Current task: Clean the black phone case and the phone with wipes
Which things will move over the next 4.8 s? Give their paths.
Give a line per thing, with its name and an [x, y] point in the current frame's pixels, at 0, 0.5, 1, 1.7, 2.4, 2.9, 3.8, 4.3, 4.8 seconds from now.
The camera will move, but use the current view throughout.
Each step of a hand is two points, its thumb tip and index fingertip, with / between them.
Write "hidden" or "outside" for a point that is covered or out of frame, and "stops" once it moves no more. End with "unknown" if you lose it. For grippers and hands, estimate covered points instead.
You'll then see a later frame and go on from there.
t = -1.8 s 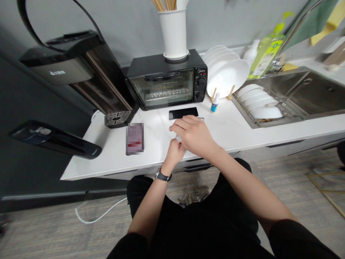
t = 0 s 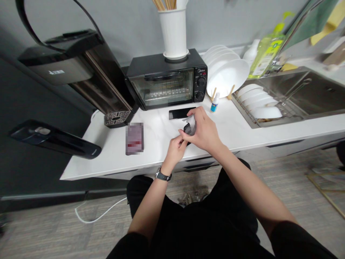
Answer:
grey cleaning wipe: [191, 122] [185, 128] hidden hidden [192, 128] [189, 128] [184, 129] [186, 125] [188, 121]
right hand: [182, 130]/[186, 116] [183, 128]/[178, 124] [180, 134]/[177, 139] [178, 129]/[177, 131] [181, 127]/[187, 123] [176, 131]/[176, 138] [181, 126]/[180, 125] [181, 130]/[176, 130] [181, 126]/[184, 119]

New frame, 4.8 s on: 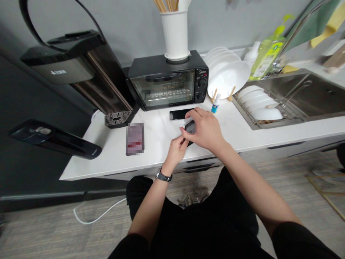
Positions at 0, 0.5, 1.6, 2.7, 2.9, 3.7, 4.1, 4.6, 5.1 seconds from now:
black phone case: [191, 130] [195, 129] [195, 129] [195, 130] [195, 129] [191, 132] [197, 135] [196, 138] [190, 135]
grey cleaning wipe: [189, 122] hidden hidden hidden hidden [188, 124] [209, 121] [213, 130] [216, 132]
left hand: [189, 138]/[187, 144] [187, 142]/[187, 146] [187, 142]/[187, 146] [186, 142]/[187, 145] [186, 142]/[185, 148] [189, 138]/[188, 143] [192, 137]/[194, 134] [190, 138]/[191, 132] [184, 134]/[182, 131]
right hand: [182, 127]/[185, 120] [176, 133]/[172, 135] [178, 130]/[174, 133] [175, 133]/[173, 137] [181, 128]/[176, 129] [182, 127]/[183, 117] [203, 116]/[202, 115] [208, 130]/[214, 120] [221, 128]/[221, 134]

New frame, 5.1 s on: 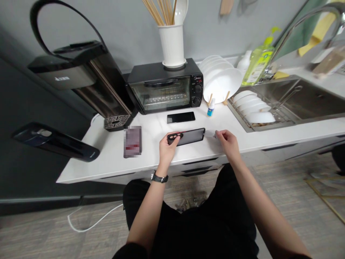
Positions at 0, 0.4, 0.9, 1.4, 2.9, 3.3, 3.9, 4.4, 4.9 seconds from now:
black phone case: [187, 137] [189, 136] [191, 135] [193, 135] [186, 131] [187, 131] [190, 132] [194, 134] [196, 134]
grey cleaning wipe: [211, 134] [218, 136] [215, 139] [221, 132] [208, 135] [208, 136] [215, 131] [220, 115] [189, 134]
left hand: [180, 136]/[179, 134] [181, 137]/[181, 135] [184, 138]/[186, 134] [184, 138]/[187, 134] [179, 135]/[181, 132] [179, 135]/[181, 132] [181, 136]/[184, 132] [184, 138]/[188, 134] [180, 144]/[185, 140]
right hand: [216, 130]/[216, 136] [229, 122]/[225, 128] [217, 130]/[214, 129] [223, 121]/[223, 122] [211, 140]/[207, 138] [211, 131]/[216, 130] [218, 128]/[217, 124] [219, 120]/[223, 107] [180, 148]/[170, 140]

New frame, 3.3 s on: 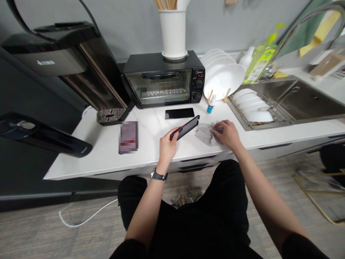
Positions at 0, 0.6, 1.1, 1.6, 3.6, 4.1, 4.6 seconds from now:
black phone case: [186, 128] [189, 130] [193, 132] [195, 131] [195, 131] [192, 134] [191, 134]
grey cleaning wipe: [208, 134] [215, 130] [221, 113] [189, 131] [173, 135] [205, 127] [178, 136]
left hand: [178, 132]/[180, 129] [180, 133]/[183, 130] [183, 135]/[187, 132] [179, 141]/[184, 138] [182, 140]/[183, 139] [185, 137]/[188, 134] unknown
right hand: [211, 129]/[215, 128] [218, 126]/[217, 123] [220, 118]/[225, 105] [179, 146]/[169, 137] [166, 157]/[168, 136] [194, 134]/[200, 123] [165, 158]/[170, 135]

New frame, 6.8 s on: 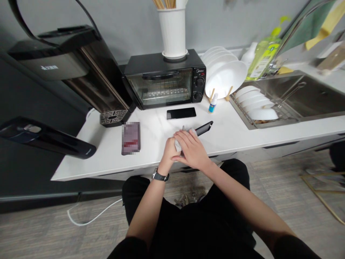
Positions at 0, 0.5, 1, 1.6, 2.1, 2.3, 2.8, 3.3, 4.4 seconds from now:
grey cleaning wipe: [180, 142] [203, 128] [180, 135] [207, 126] [177, 141] [179, 142] [207, 127] [179, 139] [178, 141]
left hand: [183, 145]/[184, 144] [187, 137]/[190, 134] unknown
right hand: [170, 159]/[174, 136] [193, 137]/[199, 123] [166, 164]/[169, 137] [196, 136]/[202, 120] [165, 164]/[172, 136] [174, 158]/[176, 135] [198, 138]/[206, 121] [167, 163]/[174, 137] [167, 160]/[172, 136]

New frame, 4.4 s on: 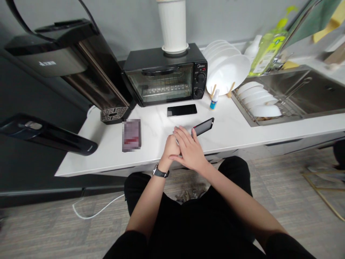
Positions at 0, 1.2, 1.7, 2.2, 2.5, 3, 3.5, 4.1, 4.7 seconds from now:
black phone case: [198, 129] [200, 131] [195, 133] [200, 129] [195, 133] [192, 136] [178, 134] [185, 135] [182, 131]
grey cleaning wipe: [178, 138] [181, 136] [211, 127] [182, 137] [208, 127] [203, 137] [204, 141] [205, 142] [207, 143]
left hand: [183, 141]/[186, 139] [183, 141]/[185, 143] [188, 136]/[193, 132] [183, 139]/[187, 141] [187, 138]/[193, 132] [180, 132]/[179, 129] [180, 127]/[178, 123] [187, 133]/[187, 130] [186, 127]/[186, 123]
right hand: [167, 157]/[172, 133] [170, 155]/[175, 134] [199, 134]/[208, 120] [173, 154]/[176, 133] [205, 133]/[203, 122] [206, 142]/[200, 133] [210, 135]/[208, 134] [210, 131]/[206, 132] [206, 137]/[203, 136]

